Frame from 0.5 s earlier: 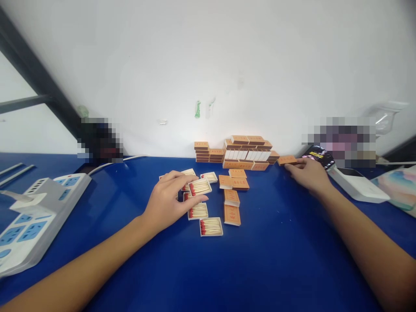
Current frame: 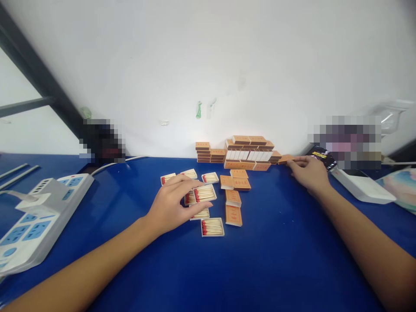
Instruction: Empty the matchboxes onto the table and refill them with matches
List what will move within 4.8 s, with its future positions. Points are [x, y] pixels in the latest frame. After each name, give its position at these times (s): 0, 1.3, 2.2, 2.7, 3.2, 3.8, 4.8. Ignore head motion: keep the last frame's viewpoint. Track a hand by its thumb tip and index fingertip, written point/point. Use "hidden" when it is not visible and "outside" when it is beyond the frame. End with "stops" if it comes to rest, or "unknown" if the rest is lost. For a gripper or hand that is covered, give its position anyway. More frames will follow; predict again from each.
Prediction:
matchbox tray with matches: [204, 193] [186, 176] [184, 176] [178, 174] [178, 175] [181, 176] [181, 177]
orange matchbox sleeve: [241, 184] [241, 184] [241, 184] [241, 184] [241, 184] [242, 184] [289, 158]
left hand: [211, 204]/[206, 185] [190, 181]/[186, 174] [187, 180]/[184, 174] [179, 178]/[178, 166] [182, 176]/[183, 170] [187, 178]/[188, 173] [188, 180]/[189, 174]
right hand: [288, 161]/[289, 162] [286, 165]/[290, 161] [285, 165]/[285, 164] [284, 165]/[284, 164] [272, 165]/[275, 169] [245, 190]/[246, 183] [288, 164]/[289, 156]

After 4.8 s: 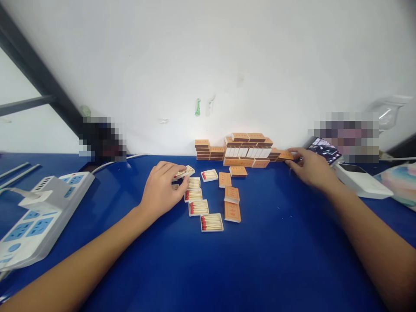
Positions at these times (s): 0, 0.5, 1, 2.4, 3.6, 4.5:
matchbox tray with matches: [180, 174] [181, 174] [181, 174] [182, 173] [183, 174] [187, 180]
orange matchbox sleeve: [232, 195] [232, 195] [232, 195] [270, 179] [289, 159] [294, 149]
right hand: [286, 161]/[287, 152] [284, 158]/[289, 152] [264, 168]/[266, 170] [264, 186]/[281, 180] [291, 166]/[296, 160] [289, 153]/[298, 158]

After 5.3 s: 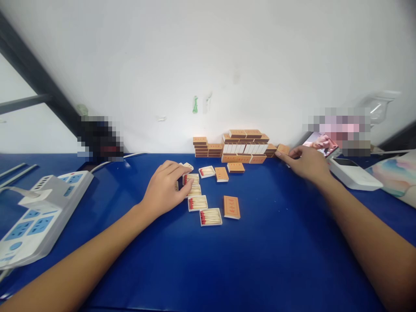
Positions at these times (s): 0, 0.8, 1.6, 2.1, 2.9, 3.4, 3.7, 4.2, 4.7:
orange matchbox sleeve: [231, 207] [231, 207] [231, 207] [231, 207] [231, 206] [272, 160] [286, 145] [274, 145] [272, 144]
right hand: [277, 154]/[289, 159] [287, 145]/[298, 151] [276, 156]/[281, 157] [279, 156]/[280, 157] [235, 223]/[228, 197] [265, 167]/[275, 163] [275, 148]/[291, 147] [268, 152]/[278, 147] [275, 148]/[276, 146]

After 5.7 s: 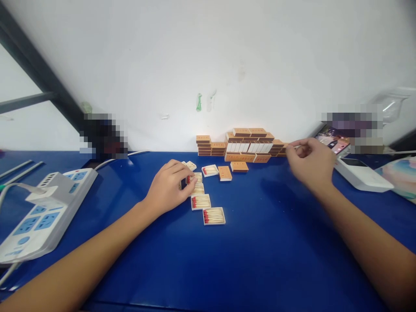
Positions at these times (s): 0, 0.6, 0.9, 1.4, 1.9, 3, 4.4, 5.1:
orange matchbox sleeve: [225, 173] [228, 173] [271, 142] [299, 141] [292, 143] stops
orange matchbox sleeve: [239, 166] [239, 166] [239, 166] [239, 166] [239, 166] [241, 164] [281, 138] [279, 138]
right hand: [287, 149]/[289, 149] [227, 180]/[226, 169] [264, 151]/[276, 138] [287, 142]/[304, 140] [287, 148]/[298, 143] [239, 165]/[254, 167] [285, 145]/[284, 138] [292, 146]/[294, 144]

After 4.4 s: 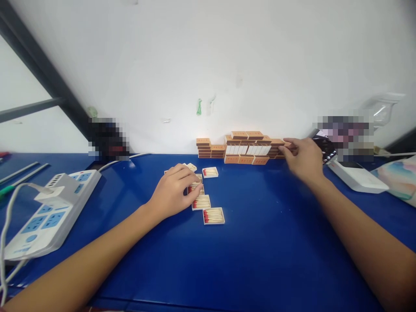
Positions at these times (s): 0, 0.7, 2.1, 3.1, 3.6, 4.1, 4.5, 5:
orange matchbox sleeve: [203, 140] [203, 140] [203, 140] [202, 138] [201, 143] [246, 171] [262, 178] [223, 196]
orange matchbox: [204, 146] [204, 146] [204, 146] [200, 143] [198, 147] [240, 174] [240, 180] [240, 180]
orange matchbox: [204, 152] [204, 152] [204, 152] [201, 149] [199, 153] [238, 179] [241, 189] [241, 189]
left hand: [200, 185]/[201, 185] [200, 185]/[201, 185] [196, 180]/[196, 179] [189, 173]/[189, 173] [186, 171]/[184, 174] [193, 178]/[191, 183] [204, 191]/[200, 196] [221, 210]/[216, 189]
right hand: [282, 148]/[281, 141] [288, 149]/[291, 147] [323, 141]/[327, 147] [203, 152]/[201, 141] [201, 158]/[202, 149] [235, 184]/[241, 177] [253, 188]/[256, 180] [222, 205]/[218, 190]

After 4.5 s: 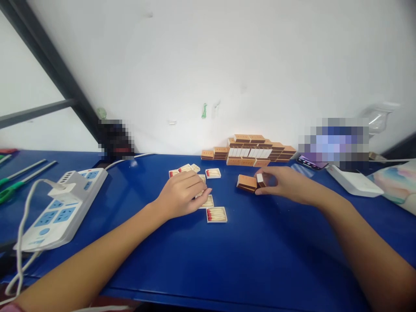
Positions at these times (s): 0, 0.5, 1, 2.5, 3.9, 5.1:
orange matchbox sleeve: [263, 179] [226, 195] [218, 181] [289, 144] stops
matchbox tray with matches: hidden hidden [202, 187] [217, 193] [226, 195] [226, 195]
orange matchbox: [247, 181] [247, 181] [247, 181] [247, 181] [244, 178] [217, 183]
left hand: [208, 189]/[205, 193] [225, 207]/[220, 187] [217, 190]/[212, 178] [223, 205]/[215, 187] [216, 193]/[211, 184] [221, 197]/[214, 178]
right hand: [255, 188]/[258, 180] [225, 203]/[222, 189] [228, 179]/[223, 185] [302, 144]/[303, 143] [240, 181]/[239, 179] [222, 183]/[226, 184]

